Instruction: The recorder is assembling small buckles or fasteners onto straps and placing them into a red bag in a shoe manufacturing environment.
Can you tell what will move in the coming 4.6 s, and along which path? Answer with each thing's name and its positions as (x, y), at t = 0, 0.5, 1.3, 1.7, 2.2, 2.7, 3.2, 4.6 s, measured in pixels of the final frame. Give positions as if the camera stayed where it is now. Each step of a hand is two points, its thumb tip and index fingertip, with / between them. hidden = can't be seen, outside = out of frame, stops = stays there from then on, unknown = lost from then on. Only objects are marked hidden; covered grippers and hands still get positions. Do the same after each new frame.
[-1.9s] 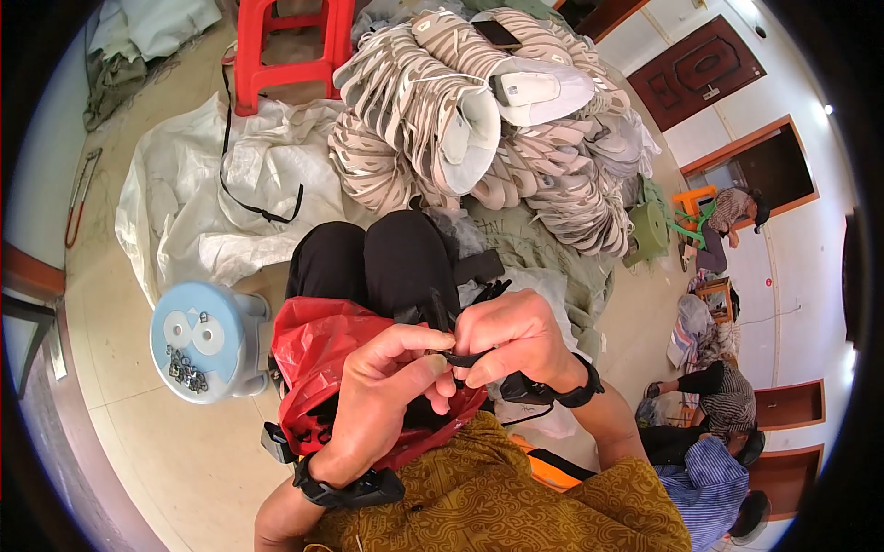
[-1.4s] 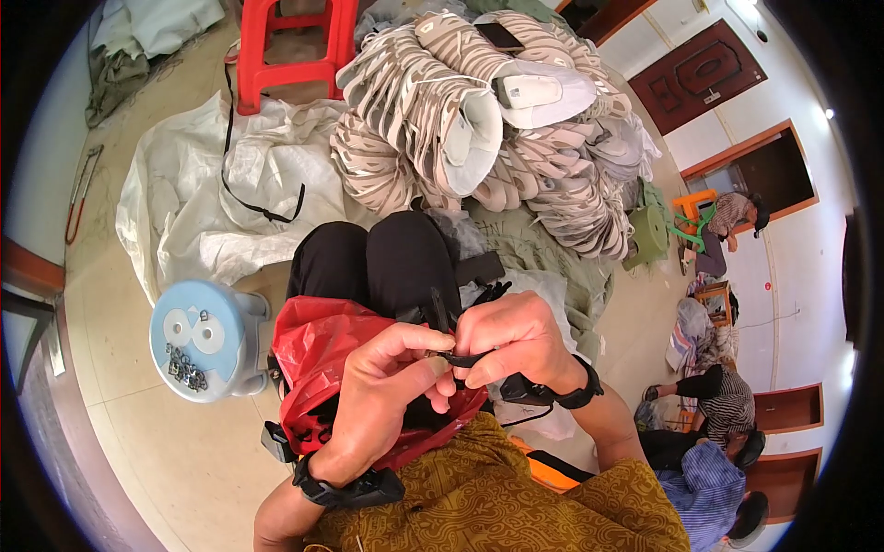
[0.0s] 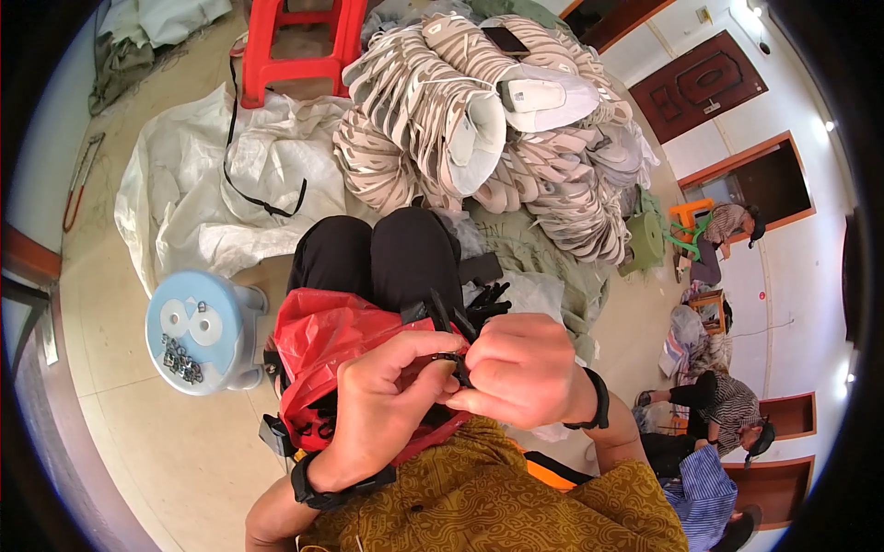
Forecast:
black strap: (460, 367) (450, 384) (451, 388) (446, 338) (443, 333) (452, 352) (475, 357) (477, 381)
small metal buckle: (454, 359) (445, 386) (446, 384) (446, 375) (446, 365) (446, 354) (472, 349) (489, 384)
left hand: (441, 361)/(455, 341) (433, 390)/(447, 367) (439, 389)/(446, 373) (425, 384)/(440, 369) (440, 374)/(444, 355) (437, 370)/(440, 320) (458, 356)/(459, 324) (467, 391)/(469, 371)
right hand: (458, 402)/(493, 386) (467, 423)/(480, 396) (461, 395)/(460, 382) (453, 378)/(462, 374) (452, 378)/(450, 363) (463, 360)/(461, 339) (477, 356)/(482, 335) (501, 373)/(488, 369)

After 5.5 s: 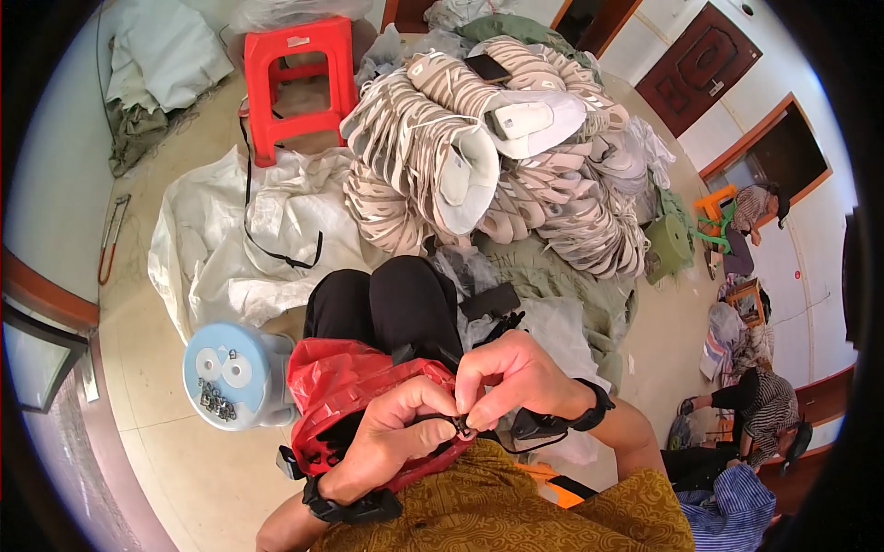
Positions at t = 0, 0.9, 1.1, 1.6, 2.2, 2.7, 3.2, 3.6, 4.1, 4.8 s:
black strap: (442, 418) (458, 431) (457, 434) (460, 453) (474, 467) (459, 452) (455, 451) (460, 444) hidden hidden
small metal buckle: (463, 424) (459, 431) (457, 434) (460, 453) (476, 467) (469, 449) (466, 450) (472, 441) hidden hidden
left hand: (449, 430)/(452, 415) (445, 428)/(454, 415) (445, 430)/(454, 420) (454, 451)/(463, 429) (461, 458)/(466, 452) (448, 442)/(451, 434) (456, 446)/(463, 434) (461, 438)/(467, 431) outside (603, 541)/(593, 520)
right hand: (472, 424)/(467, 409) (474, 437)/(455, 422) (470, 437)/(450, 422) (474, 457)/(445, 443) (485, 483)/(465, 456) (480, 463)/(454, 435) (475, 466)/(454, 442) (483, 456)/(459, 434) outside outside

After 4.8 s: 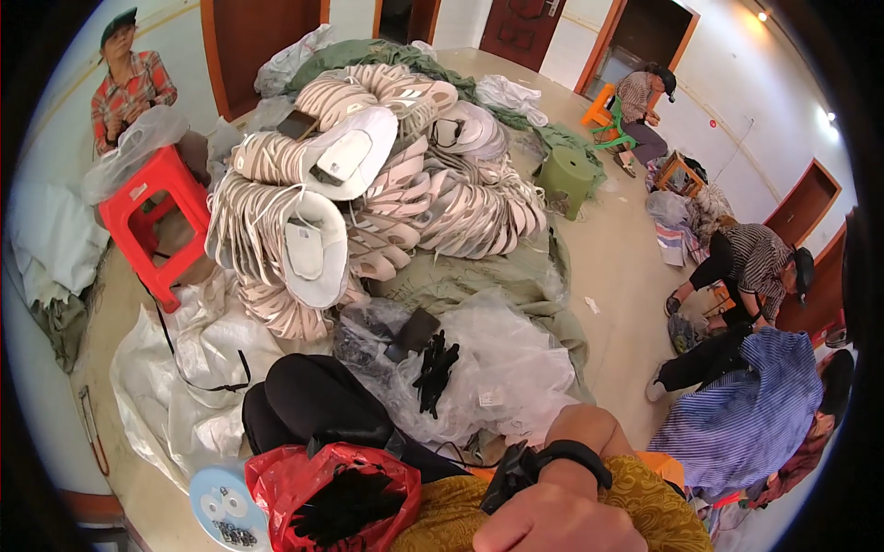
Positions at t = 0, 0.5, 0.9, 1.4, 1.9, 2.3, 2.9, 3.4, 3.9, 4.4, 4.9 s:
black strap: hidden hidden hidden hidden hidden (347, 480) (323, 485) (324, 494) (326, 482) (340, 503) (354, 523)
red plastic bag: (334, 497) (334, 497) (334, 497) (338, 488) (325, 493) (305, 496) stops
left hand: outside outside (414, 544)/(403, 533) (352, 513)/(346, 500) (356, 525)/(348, 515) (338, 510)/(319, 481) (293, 496)/(300, 484) (332, 501)/(314, 484) (333, 510)/(312, 501) (307, 529)/(291, 517) (223, 527)/(217, 525)
right hand: outside outside (442, 541)/(428, 535) (420, 406)/(410, 390) (383, 479)/(387, 473) (384, 488)/(380, 479) (345, 476)/(324, 473) (349, 479)/(319, 476) (344, 494)/(326, 481) (358, 512)/(349, 500) (364, 534)/(355, 518)

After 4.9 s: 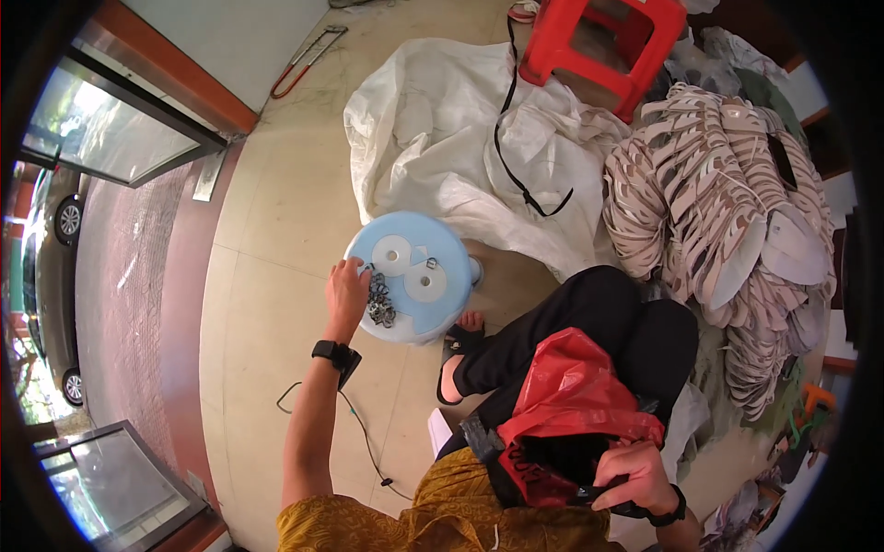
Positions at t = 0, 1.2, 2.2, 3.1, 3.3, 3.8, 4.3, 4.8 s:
black strap: (594, 491) (638, 486) (638, 468) (656, 442) (653, 443) (647, 453) (635, 457) (633, 461)
small metal buckle: hidden (631, 468) hidden (647, 438) (651, 436) (645, 448) (632, 448) (636, 457)
left hand: (364, 272)/(360, 264) (627, 478)/(638, 464) (626, 469)/(654, 438) (643, 435)/(654, 425) (649, 432)/(656, 423) (642, 439)/(651, 430) (628, 440)/(649, 420) (629, 442)/(661, 423)
right hand: (590, 507)/(600, 489) (630, 499)/(651, 492) (643, 475)/(654, 464) (649, 454)/(658, 442) (646, 454)/(652, 442) (638, 463)/(651, 448) (627, 470)/(632, 444) (624, 473)/(631, 446)

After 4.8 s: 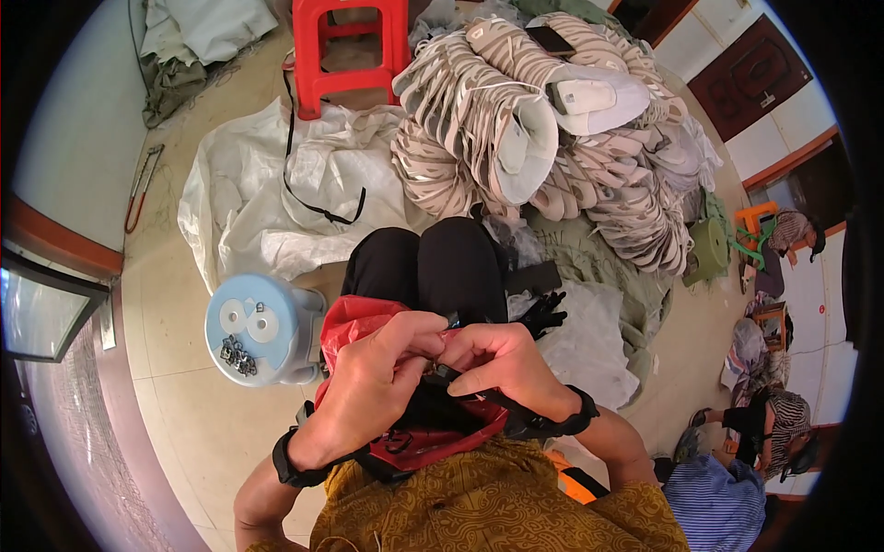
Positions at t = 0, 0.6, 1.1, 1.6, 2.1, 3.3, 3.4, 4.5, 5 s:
black strap: (445, 375) (452, 371) (456, 372) (460, 372) (457, 390) (477, 402) (488, 420) (476, 454) (470, 457)
small metal buckle: (437, 368) (446, 369) (447, 369) (448, 364) hidden hidden hidden (451, 461) (446, 462)
left hand: (419, 358)/(434, 322) (435, 365)/(450, 320) (442, 378)/(447, 352) (440, 372)/(443, 352) (476, 408)/(484, 374) (463, 409)/(475, 381) (474, 422)/(479, 396) (473, 455)/(464, 435) (470, 470)/(458, 446)
right hand: (452, 391)/(440, 363) (459, 391)/(447, 366) (455, 386)/(454, 335) (461, 393)/(455, 362) (466, 396)/(466, 385) (484, 427)/(506, 404) (494, 442)/(514, 420) (484, 471)/(516, 441) (482, 478)/(513, 447)

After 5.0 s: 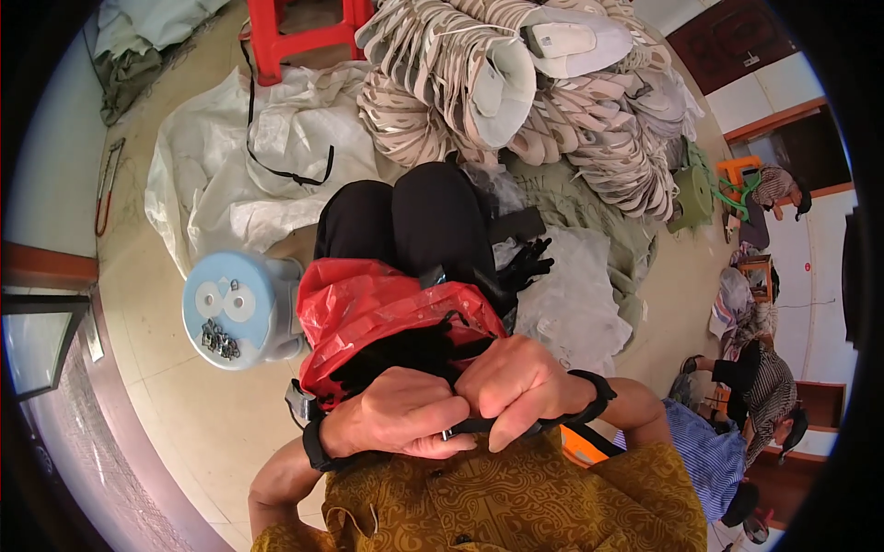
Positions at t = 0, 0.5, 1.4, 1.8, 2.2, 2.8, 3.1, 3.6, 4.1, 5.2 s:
black strap: (472, 425) (471, 405) (474, 408) (484, 377) (481, 369) (489, 379) (484, 388) (479, 388) (480, 375) (476, 373)
small metal buckle: (447, 433) (444, 409) (443, 411) (458, 379) (462, 368) (458, 384) (456, 393) (454, 385) (456, 372) (454, 367)
left hand: (474, 439)/(459, 414) (471, 417)/(466, 388) (473, 416)/(472, 389) (454, 387)/(472, 360) (437, 371)/(458, 348) (457, 381)/(476, 357) (468, 391)/(476, 372) (462, 393)/(465, 373) (440, 382)/(452, 356) (447, 373)/(447, 349)
right hand: (489, 448)/(518, 410) (483, 432)/(507, 405) (487, 433)/(507, 407) (488, 404)/(515, 377) (485, 395)/(511, 370) (490, 404)/(513, 379) (491, 414)/(513, 385) (489, 419)/(511, 388) (481, 401)/(510, 379) unknown

